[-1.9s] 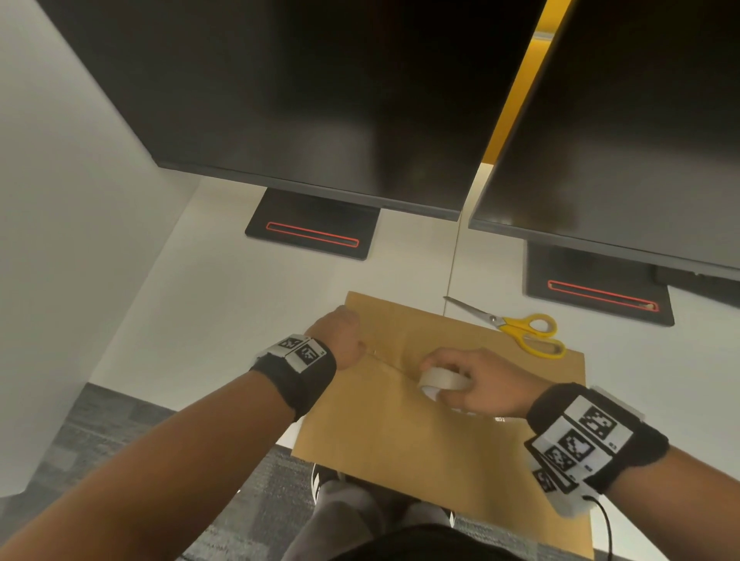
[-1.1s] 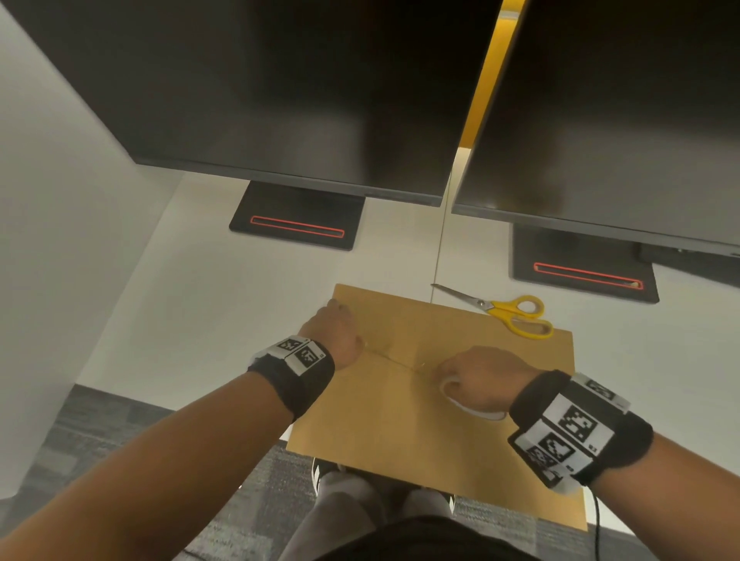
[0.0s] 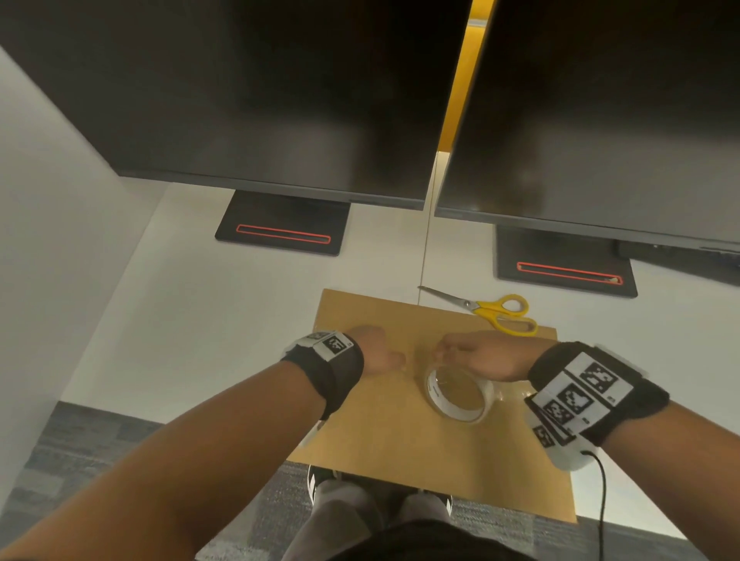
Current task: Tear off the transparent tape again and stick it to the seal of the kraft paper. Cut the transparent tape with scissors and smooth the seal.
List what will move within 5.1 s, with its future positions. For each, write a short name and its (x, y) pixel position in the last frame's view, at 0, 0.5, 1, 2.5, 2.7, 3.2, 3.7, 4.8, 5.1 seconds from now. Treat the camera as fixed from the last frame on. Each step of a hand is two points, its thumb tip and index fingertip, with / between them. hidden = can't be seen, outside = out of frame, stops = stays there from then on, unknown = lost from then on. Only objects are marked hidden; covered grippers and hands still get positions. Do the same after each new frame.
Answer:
roll of transparent tape: (459, 392) hidden hidden (490, 377) (485, 371) (475, 355) (453, 348) (402, 340) (405, 339)
yellow-handled scissors: (482, 309) (482, 309) (482, 309) (482, 309) (480, 303) (480, 300) (513, 319) (481, 387) (483, 381)
brown kraft paper envelope: (434, 393) (434, 393) (434, 393) (434, 393) (434, 393) (435, 395) (428, 387) (421, 384) (421, 384)
left hand: (402, 358)/(378, 354) (414, 368)/(380, 339) (420, 370)/(378, 335) (476, 389)/(469, 352) (480, 385)/(473, 368) (466, 354)/(459, 349) (443, 353)/(430, 347) (402, 313)/(386, 319) (404, 313)/(387, 318)
right hand: (438, 357)/(434, 360) (443, 373)/(440, 381) (447, 383)/(430, 381) (482, 313)/(482, 320) (509, 311)/(497, 294) (502, 315)/(491, 298) (533, 347)/(517, 313) (506, 400)/(470, 374) (506, 395)/(472, 372)

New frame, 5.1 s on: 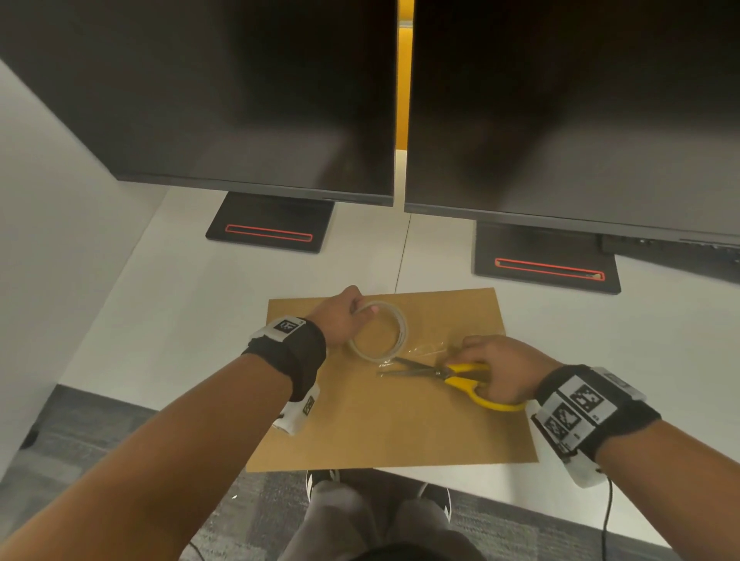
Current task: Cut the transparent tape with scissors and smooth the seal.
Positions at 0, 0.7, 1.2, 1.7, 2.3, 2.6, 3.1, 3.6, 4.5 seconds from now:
roll of transparent tape: (377, 332) (376, 331) (378, 332) (385, 315) (383, 283) (372, 269) (358, 258) stops
yellow-handled scissors: (452, 375) (438, 377) (438, 373) (437, 369) (471, 301) (445, 274) (421, 255) stops
left hand: (375, 306)/(360, 311) (378, 308)/(366, 312) (380, 308)/(369, 311) (376, 292)/(367, 308) (372, 270)/(360, 271) (357, 256)/(352, 260) (344, 246)/(341, 248) (342, 245)/(335, 235) (366, 358)/(357, 318)
right hand: (473, 389)/(442, 366) (460, 387)/(431, 363) (455, 374)/(429, 359) (460, 376)/(432, 356) (490, 318)/(478, 291) (461, 286)/(452, 278) (439, 263)/(432, 258) (431, 263)/(415, 253) (391, 384)/(370, 359)

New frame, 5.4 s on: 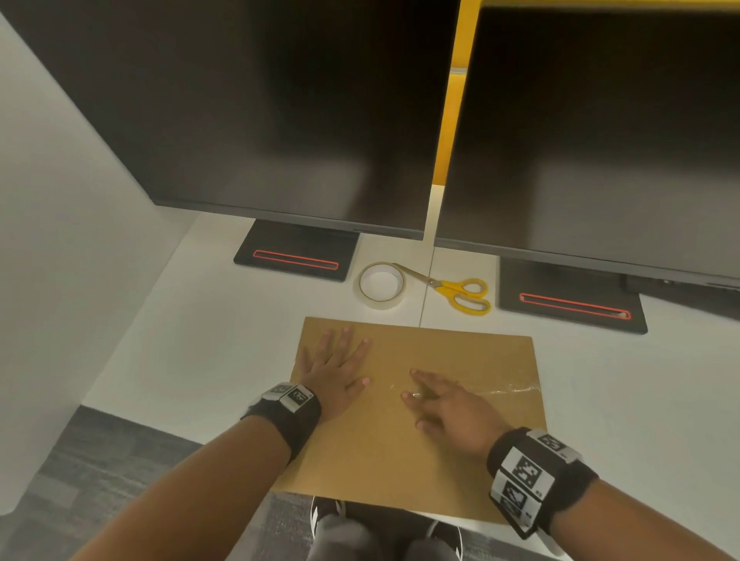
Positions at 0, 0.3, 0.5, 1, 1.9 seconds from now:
left hand: (368, 377)/(367, 338) (370, 375)/(372, 336) (373, 373)/(374, 333) (407, 383)/(396, 337) (413, 392)/(396, 337)
right hand: (418, 419)/(399, 390) (415, 419)/(400, 388) (416, 417)/(402, 386) (446, 419)/(438, 375) (467, 423)/(519, 369)

